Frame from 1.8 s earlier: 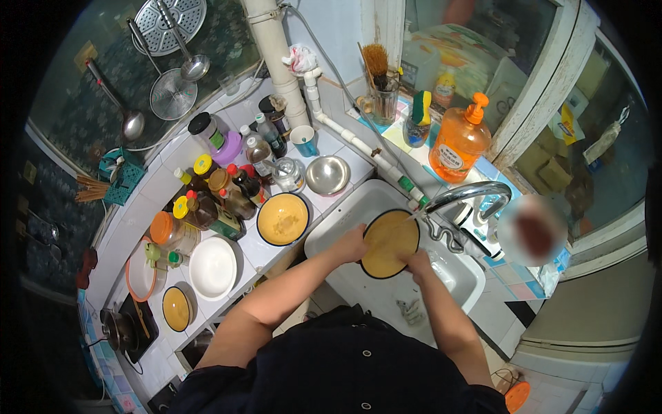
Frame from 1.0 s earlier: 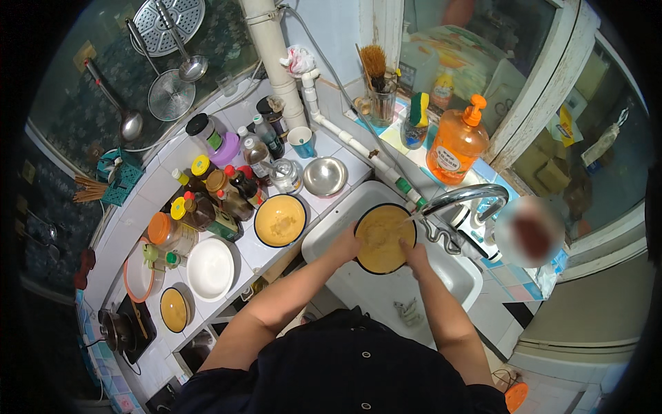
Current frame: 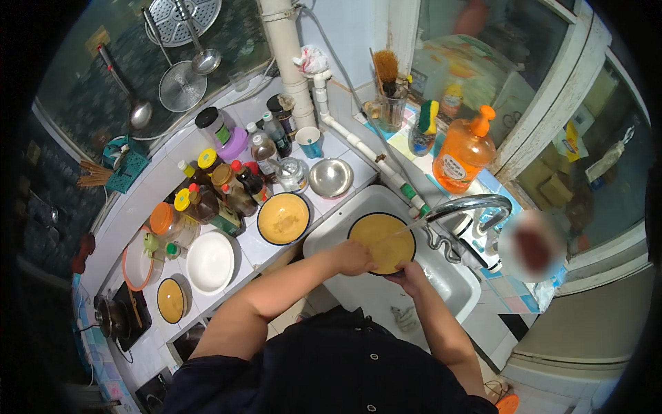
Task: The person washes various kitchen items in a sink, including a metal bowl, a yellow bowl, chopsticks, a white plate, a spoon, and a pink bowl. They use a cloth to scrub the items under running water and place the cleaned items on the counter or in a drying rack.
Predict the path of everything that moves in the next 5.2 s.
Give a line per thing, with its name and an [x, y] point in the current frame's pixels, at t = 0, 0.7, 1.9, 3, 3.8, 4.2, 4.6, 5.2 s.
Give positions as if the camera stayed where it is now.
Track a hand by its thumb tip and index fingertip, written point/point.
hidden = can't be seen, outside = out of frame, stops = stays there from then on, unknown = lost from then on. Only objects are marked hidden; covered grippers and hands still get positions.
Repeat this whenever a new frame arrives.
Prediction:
yellow enamel bowl with dark rim: [382, 243] [327, 259] [168, 302] stops
yellow enamel bowl with dark rim and worn center: [283, 218] [283, 218] [317, 229] [375, 255] [379, 231] [360, 246] [376, 240] [375, 251]
left hand: [367, 267]/[366, 263] [320, 268]/[325, 264] [207, 287]/[199, 272] [366, 243]/[377, 241] [395, 271]/[402, 260] [388, 255]/[392, 249] [392, 258]/[394, 253] [390, 246]/[394, 237]
right hand: [396, 264]/[390, 258] [400, 252]/[395, 257] [343, 245]/[342, 241] [393, 217]/[387, 210] [404, 239]/[394, 239] [388, 262]/[380, 255] [397, 261]/[394, 250] [397, 269]/[391, 258]

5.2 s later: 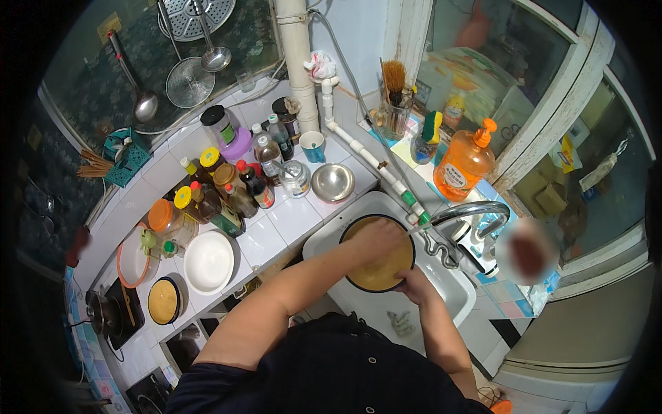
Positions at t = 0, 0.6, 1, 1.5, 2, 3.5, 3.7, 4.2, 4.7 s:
yellow enamel bowl with dark rim and worn center: [378, 254] [374, 256] [378, 251] [389, 241] [375, 234] [186, 276] [158, 299] stops
left hand: [390, 250]/[393, 242] [394, 254]/[400, 246] [378, 269]/[381, 264] [363, 273]/[368, 262] [362, 238]/[368, 236] [201, 298]/[197, 291] [174, 312]/[175, 310] [180, 311]/[169, 296] [213, 292]/[208, 273]
right hand: [396, 272]/[390, 262] [389, 277]/[384, 266] [396, 272]/[391, 262] [403, 260]/[398, 256] [367, 258]/[375, 232] [344, 236]/[340, 241] [337, 221]/[335, 228] [353, 187]/[344, 191] [346, 191]/[345, 187]

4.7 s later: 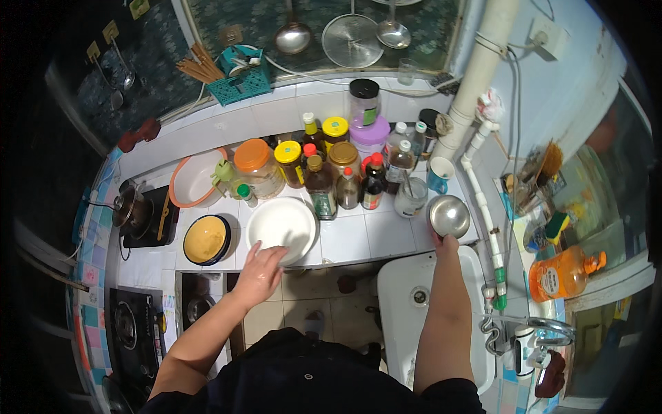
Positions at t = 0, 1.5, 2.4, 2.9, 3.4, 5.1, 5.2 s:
steel bowl with pink exterior: [448, 216] [480, 312] [465, 311] [469, 305] [441, 303] [207, 240] [207, 240]
large white shallow bowl: [282, 230] hidden hidden hidden hidden [446, 302] [455, 306]
left hand: [279, 270]/[286, 251] [471, 296]/[478, 291] [452, 303]/[455, 299] [443, 329]/[445, 320] [428, 289]/[434, 290] [419, 333]/[431, 324] [432, 339]/[444, 330]
right hand: [444, 232]/[444, 227] [491, 313]/[486, 298] [489, 316]/[473, 310] [473, 314]/[464, 311] [462, 314]/[457, 310] [449, 335]/[451, 327] [455, 339]/[458, 331]

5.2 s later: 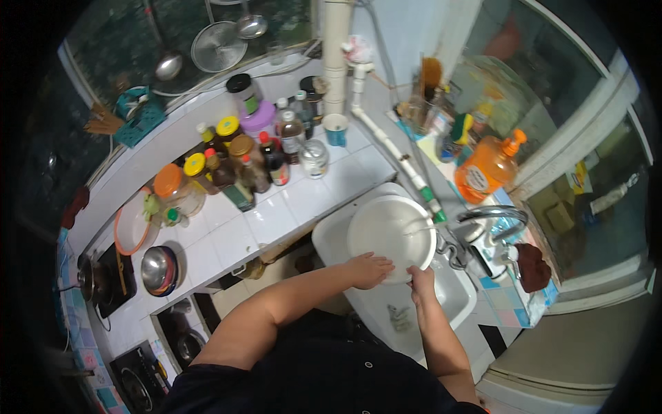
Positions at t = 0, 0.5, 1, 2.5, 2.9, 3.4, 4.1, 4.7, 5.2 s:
large white shallow bowl: [392, 238] [413, 237] [402, 243] [410, 246] [401, 234] [396, 247] [404, 231] [393, 205] [384, 201]
left hand: [384, 276]/[394, 265] [387, 260]/[397, 246] [401, 245]/[403, 245] [400, 227]/[412, 235] [412, 267]/[414, 256] [398, 253]/[409, 230] [374, 256]/[376, 248] [359, 231]/[350, 197] [349, 233]/[337, 200]
right hand: [409, 269]/[410, 261] [429, 265]/[429, 258] [405, 236]/[415, 220] [442, 231]/[431, 224] [436, 245]/[425, 239] [430, 259]/[418, 253] [446, 255]/[446, 246] [503, 260]/[512, 253] [501, 257]/[499, 254]

